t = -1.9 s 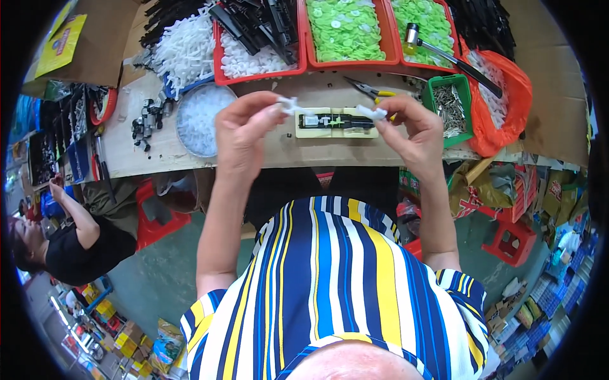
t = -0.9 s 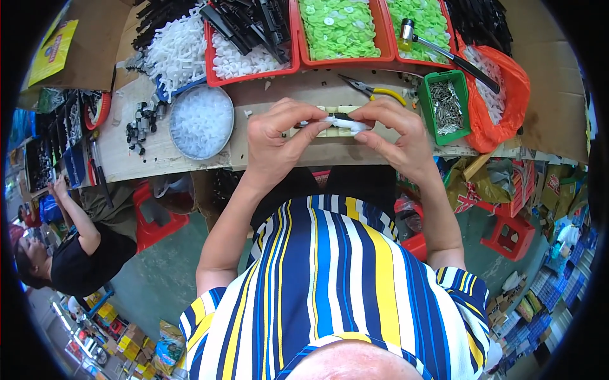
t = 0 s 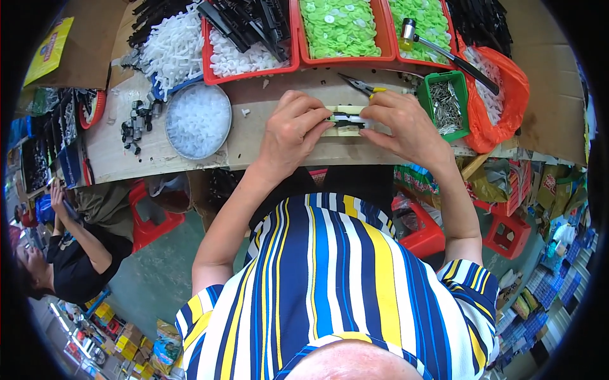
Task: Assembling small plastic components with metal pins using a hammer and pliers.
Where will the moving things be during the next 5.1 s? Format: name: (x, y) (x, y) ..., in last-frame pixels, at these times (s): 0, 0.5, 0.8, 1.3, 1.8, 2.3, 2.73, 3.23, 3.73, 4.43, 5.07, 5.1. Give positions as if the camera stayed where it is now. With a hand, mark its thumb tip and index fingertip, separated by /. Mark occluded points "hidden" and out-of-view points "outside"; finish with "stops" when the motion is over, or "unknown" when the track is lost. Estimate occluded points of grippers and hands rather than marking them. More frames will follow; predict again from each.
small hammer with black handle: (448, 56) (448, 56) (448, 56) (448, 56) (448, 56) (448, 56) (448, 56) (448, 56) (452, 57) (404, 134) (406, 140) (409, 137)
long white plastic lever: (344, 118) (347, 119) (353, 119) (358, 119) (358, 119) hidden hidden hidden hidden hidden hidden hidden
black plastic housing cover: hidden hidden hidden hidden (380, 59) (347, 114) (332, 119) (326, 120) (339, 120) stops
left hand: (326, 125)/(326, 113) (332, 126)/(332, 118) (332, 126)/(331, 119) (332, 125)/(332, 116) (362, 101)/(351, 56) (321, 125)/(328, 102) (301, 129)/(304, 97) (300, 130)/(301, 108) (322, 135)/(331, 118) (324, 133)/(332, 118) (324, 136)/(331, 119) (326, 137)/(333, 119)
right hand: (367, 133)/(367, 117) (360, 133)/(357, 116) (373, 119)/(370, 104) (453, 26)/(458, 27) (389, 68)/(389, 62) (366, 121)/(364, 93) (348, 130)/(350, 109) (344, 127)/(346, 109) (434, 50)/(434, 41) (393, 131)/(389, 112) (390, 131)/(378, 104) (391, 128)/(382, 100)

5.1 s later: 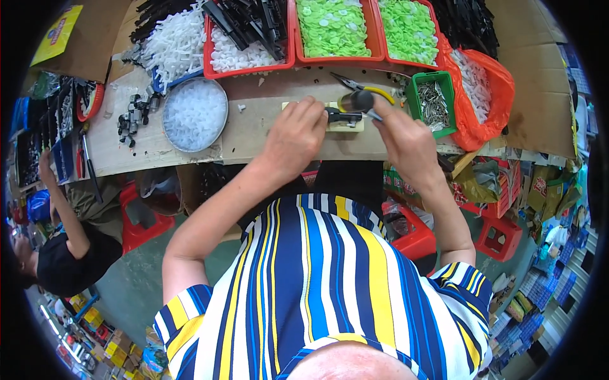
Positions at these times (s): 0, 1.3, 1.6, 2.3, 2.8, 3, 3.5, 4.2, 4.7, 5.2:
small hammer with black handle: (398, 131) (384, 142) (404, 142) (402, 135) (438, 69) stops
yellow-handled pliers: (360, 87) (360, 87) (360, 87) (360, 87) (360, 87) (365, 89) (378, 102) (360, 146) (368, 96) (363, 93)
black plastic housing half: hidden hidden hidden hidden (340, 111) (329, 106) (307, 108) (309, 163) hidden hidden
black plastic housing cover: (331, 114) (331, 114) (331, 114) (331, 114) (339, 107) (328, 102) (309, 105) (308, 161) hidden hidden
left hand: (318, 134)/(324, 117) (304, 139)/(310, 123) (323, 135)/(327, 118) (324, 134)/(327, 118) (324, 122)/(332, 97) (325, 119)/(326, 90) (315, 110)/(314, 108) (317, 141)/(323, 169) (236, 194)/(232, 190) (145, 123)/(137, 115)
right hand: (380, 124)/(372, 97) (374, 137)/(353, 110) (393, 134)/(388, 109) (387, 122)/(376, 102) (411, 71)/(415, 60) (376, 109)/(380, 98) (382, 120)/(375, 113) (365, 154)/(366, 150) (378, 114)/(376, 100) (292, 49)/(301, 36)

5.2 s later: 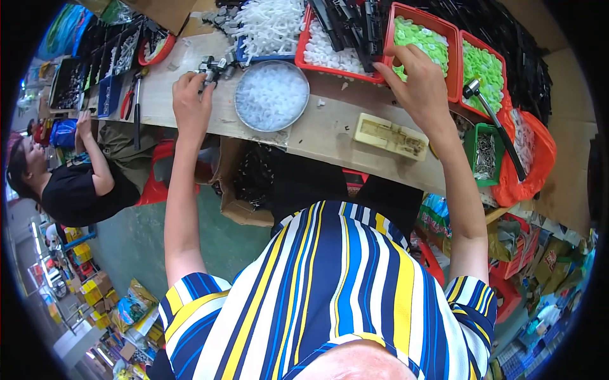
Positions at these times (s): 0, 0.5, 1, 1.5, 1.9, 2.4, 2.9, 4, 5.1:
black plastic housing half: hidden (354, 17) (372, 82) (384, 136) (387, 133) (398, 133) stops
small gray metal block: hidden hidden hidden (199, 74) (215, 71) (363, 123) (377, 129) (367, 126) (365, 128)
left hand: (212, 86)/(207, 76) (214, 73)/(202, 72) (187, 66)/(190, 69) (188, 70)/(187, 66) (209, 68)/(212, 52) (356, 129)/(358, 113) (368, 118)/(366, 119) (353, 138)/(363, 126) (322, 109)/(320, 106)
right hand: (382, 66)/(393, 56) (374, 37)/(382, 41) (401, 78)/(403, 71) (411, 145)/(415, 138) (414, 151)/(418, 144) (388, 148)/(395, 126) (380, 140)/(386, 125) (371, 136)/(374, 125) (480, 153)/(483, 150)

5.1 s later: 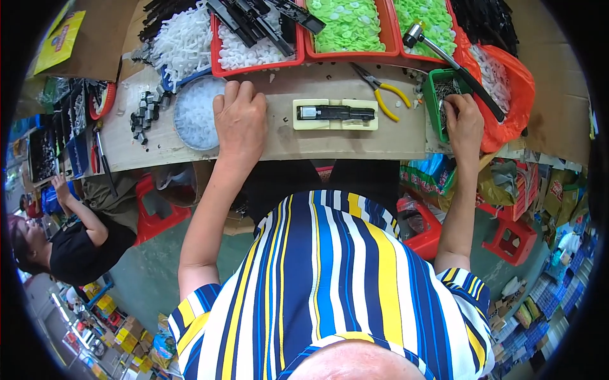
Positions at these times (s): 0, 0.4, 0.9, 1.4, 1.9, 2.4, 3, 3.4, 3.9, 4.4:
small white plastic gear: hidden (276, 99) (323, 102) (327, 106) (332, 110) (332, 117) (321, 113) stops
small metal pin: hidden hidden (341, 109) (335, 111) (335, 112) (333, 120) (324, 113) (324, 112) hidden hidden
left hand: (261, 107)/(258, 105) (273, 103)/(271, 98) (319, 110)/(317, 101) (321, 114)/(320, 102) (326, 117)/(325, 106) (335, 131)/(330, 113) (321, 137)/(323, 119) (319, 135)/(323, 118) (328, 126)/(325, 114) (363, 39)/(369, 37)
right hand: (448, 103)/(450, 99) (445, 99)/(447, 98) (352, 115)/(354, 106) (343, 118)/(345, 111) (339, 114)/(339, 106) (338, 117)/(337, 111) (331, 111)/(334, 107) (330, 111)/(334, 107) (443, 101)/(445, 97) (442, 103)/(443, 102)

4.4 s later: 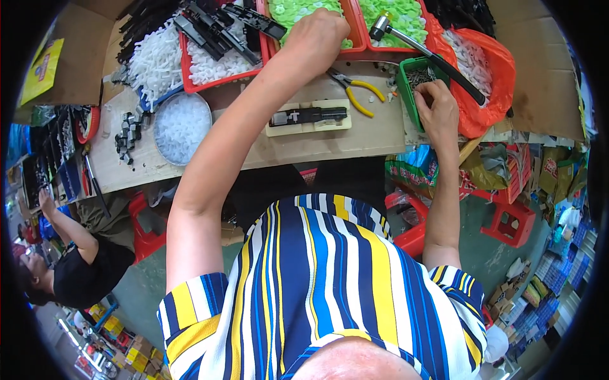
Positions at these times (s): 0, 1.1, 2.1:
green plastic gear: hidden (353, 50) (338, 83)
small metal pin: hidden (381, 66) (344, 84)
left hand: (331, 38)/(338, 35) (347, 47)/(345, 46) (329, 83)/(331, 80)
right hand: (420, 93)/(421, 92) (390, 68)/(388, 63) (343, 90)/(347, 81)

